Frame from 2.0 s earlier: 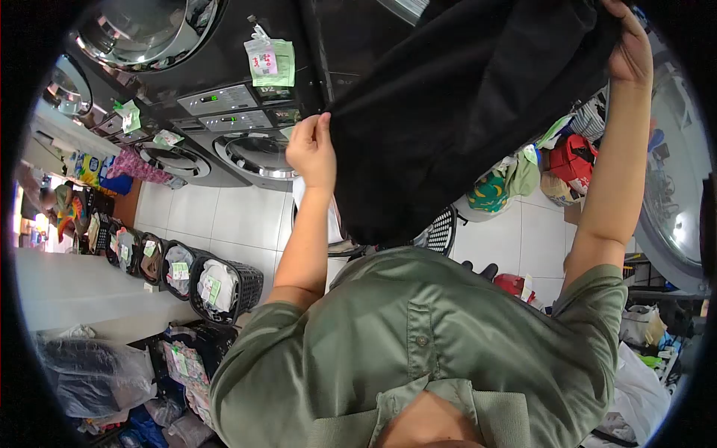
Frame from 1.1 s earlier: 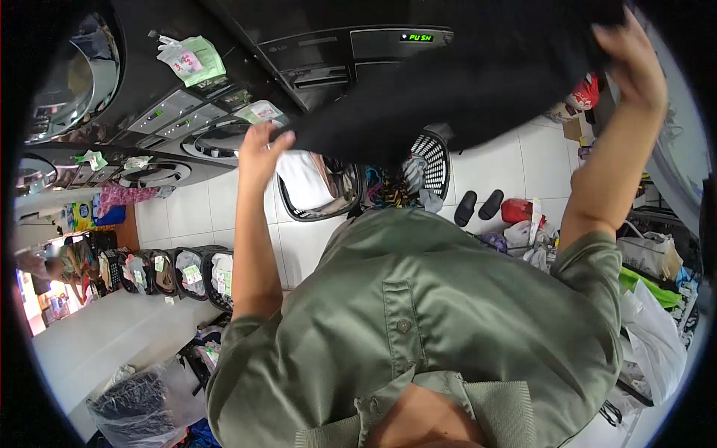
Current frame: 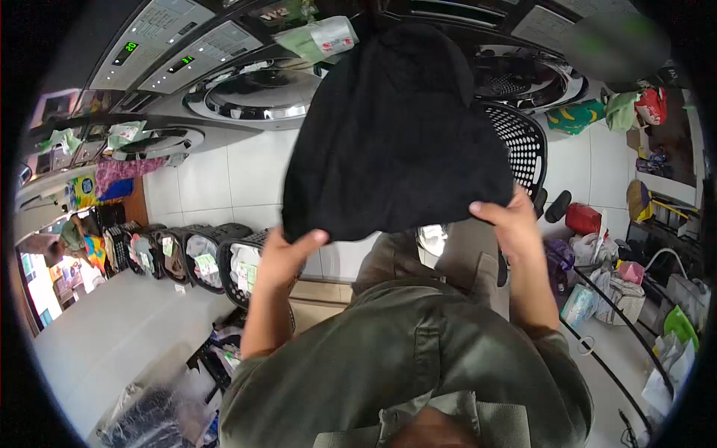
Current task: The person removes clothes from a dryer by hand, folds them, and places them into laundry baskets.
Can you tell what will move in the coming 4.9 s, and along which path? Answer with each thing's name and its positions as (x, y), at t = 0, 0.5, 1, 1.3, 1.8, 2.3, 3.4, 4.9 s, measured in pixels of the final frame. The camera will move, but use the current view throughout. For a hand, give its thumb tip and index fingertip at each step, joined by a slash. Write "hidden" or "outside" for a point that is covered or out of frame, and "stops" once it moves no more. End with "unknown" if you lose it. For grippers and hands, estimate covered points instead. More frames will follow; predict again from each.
black garment: (394, 146) (377, 153) (382, 162) (397, 161) (393, 243) (393, 243) (393, 243) hidden
multicolored tie-dye garment: (475, 152) (475, 152) (475, 152) (475, 152) (541, 177) (499, 127) (474, 233) (398, 147)
left hand: (323, 233)/(315, 214) (347, 149)/(323, 137) (391, 158)/(379, 133) (398, 153)/(387, 132) (576, 131)/(587, 127) outside (214, 109)/(244, 95) (344, 168)/(330, 158)
right hand: (472, 210)/(475, 174) (402, 118)/(424, 100) (388, 152)/(393, 134) (464, 157)/(477, 154) (600, 175)/(611, 158) (661, 194)/(664, 186) (632, 319)/(631, 306) (388, 173)/(394, 164)

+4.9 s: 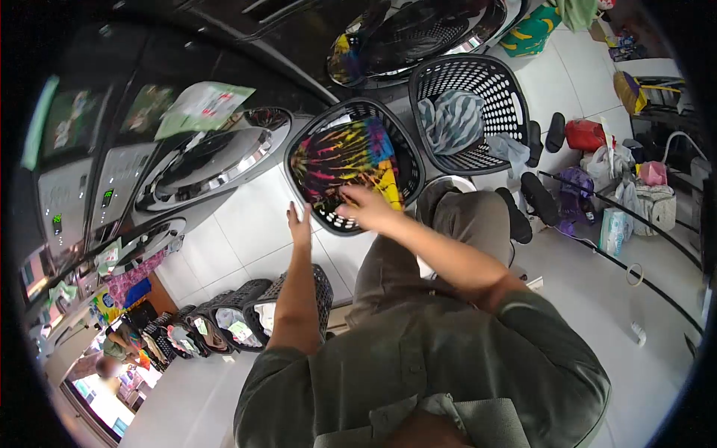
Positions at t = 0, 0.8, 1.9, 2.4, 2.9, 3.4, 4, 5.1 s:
multicolored tie-dye garment: (345, 165) (369, 142) hidden outside outside outside outside hidden
blue and white striped towel: (450, 121) (449, 108) (367, 282) (297, 333) outside outside (243, 413) (347, 158)
tan garment: hidden hidden hidden hidden (460, 279) (460, 279) (460, 279) (448, 129)
left hand: (310, 205)/(294, 199) (381, 149)/(382, 142) (250, 285)/(268, 259) (99, 269)/(98, 236) (53, 350)/(44, 310) (73, 343)/(71, 311) (78, 319)/(47, 297) (372, 185)/(340, 161)
right hand: (346, 199)/(350, 183) (431, 145)/(432, 134) (520, 266)/(476, 247) unknown

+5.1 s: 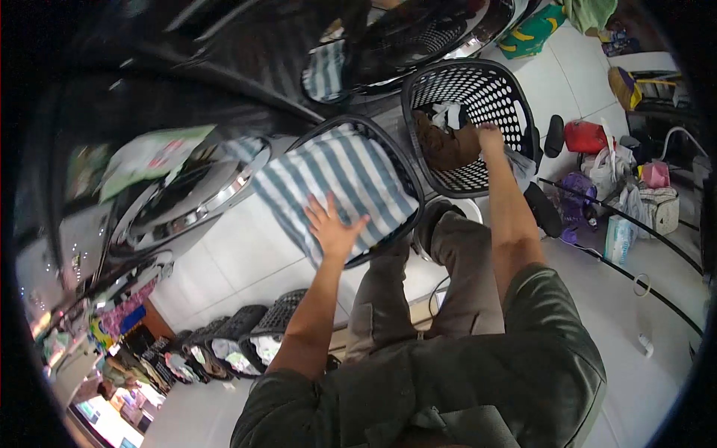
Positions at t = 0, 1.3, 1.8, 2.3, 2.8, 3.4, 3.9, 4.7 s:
blue and white striped towel: (336, 190) (307, 155) stops
tan garment: (448, 146) (482, 336) outside (349, 355) (329, 377) (412, 327) (349, 349) (369, 198)
left hand: (367, 221)/(328, 194) (452, 333)/(577, 291) unknown
right hand: (471, 127)/(475, 122) (506, 361)/(574, 286) (518, 307)/(535, 287) (532, 318)/(515, 294) (546, 306)/(507, 299) (472, 392)/(469, 367) (373, 438)/(357, 383) (527, 207)/(516, 208)

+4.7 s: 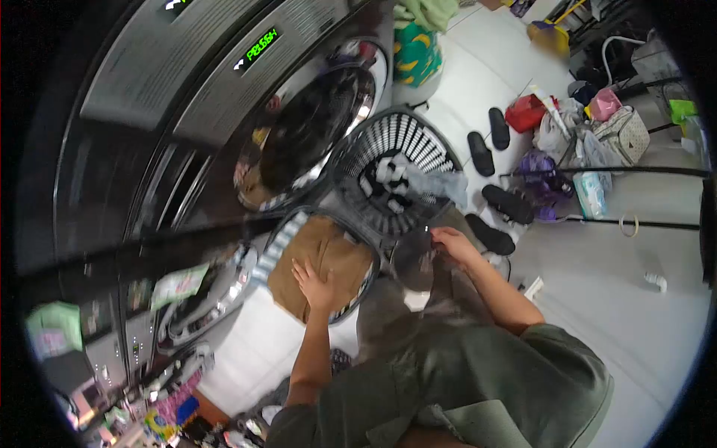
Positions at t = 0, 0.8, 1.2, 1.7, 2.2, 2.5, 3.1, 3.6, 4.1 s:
tan garment: (322, 267) (323, 283) stops
white sock with black trim: (418, 108) (418, 108) (421, 106) (457, 107) (406, 176) hidden hidden hidden hidden
left hand: (332, 271)/(307, 257) (461, 109)/(454, 105) (429, 116)/(422, 116) (453, 113)/(450, 112) (406, 191)/(397, 160) unknown
right hand: (435, 228)/(432, 231) (463, 156)/(460, 160) (463, 147)/(462, 150) (462, 157)/(455, 161) (494, 217)/(494, 215) (507, 170)/(508, 153) unknown

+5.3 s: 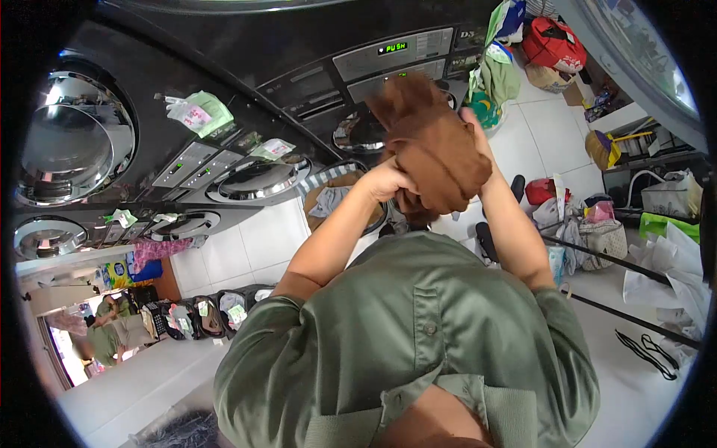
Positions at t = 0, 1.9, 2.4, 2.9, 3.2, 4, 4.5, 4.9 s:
dark brown pants: (431, 146) (380, 107) (401, 82) (427, 53) (413, 69) (374, 210) (300, 206) (323, 203)
left hand: (419, 177)/(426, 162) (297, 58)/(305, 48) unknown
right hand: (459, 119)/(437, 115) (430, 65)/(420, 48) unknown

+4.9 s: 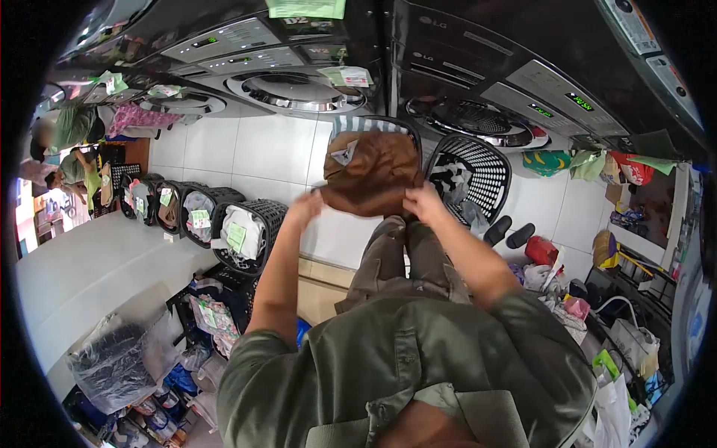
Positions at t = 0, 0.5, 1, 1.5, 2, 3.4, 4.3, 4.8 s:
dark brown pants: (375, 176) (403, 177) stops
gray sweatpants: hidden hidden hidden hidden (551, 177) (427, 405) (525, 343) (495, 442)

